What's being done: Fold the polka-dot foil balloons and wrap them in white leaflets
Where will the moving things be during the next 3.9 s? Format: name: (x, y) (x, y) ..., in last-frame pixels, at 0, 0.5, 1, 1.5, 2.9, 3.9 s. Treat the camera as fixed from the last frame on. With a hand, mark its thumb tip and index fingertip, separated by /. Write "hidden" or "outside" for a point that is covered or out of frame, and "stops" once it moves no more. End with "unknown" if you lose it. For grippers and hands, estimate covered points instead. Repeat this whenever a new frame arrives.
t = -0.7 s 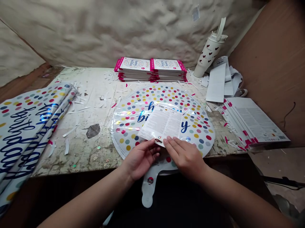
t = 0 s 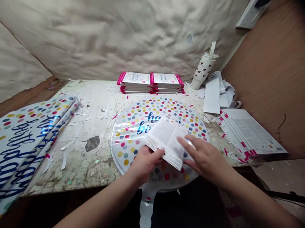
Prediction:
white leaflet packet with pink edges: (167, 141) (166, 78) (170, 79) stops
polka-dot happy birthday foil balloon: (161, 135) (161, 135) (160, 135) (161, 133) (159, 136) (160, 142)
left hand: (165, 149)/(165, 140) (162, 171)/(167, 154) (169, 181)/(173, 165) (167, 176)/(168, 179) (139, 174)/(152, 166) (124, 121)/(120, 126)
right hand: (187, 156)/(182, 144) (173, 76)/(171, 78) (169, 114)/(167, 111) (190, 175)/(179, 167) (209, 150)/(199, 141) (193, 116)/(194, 120)

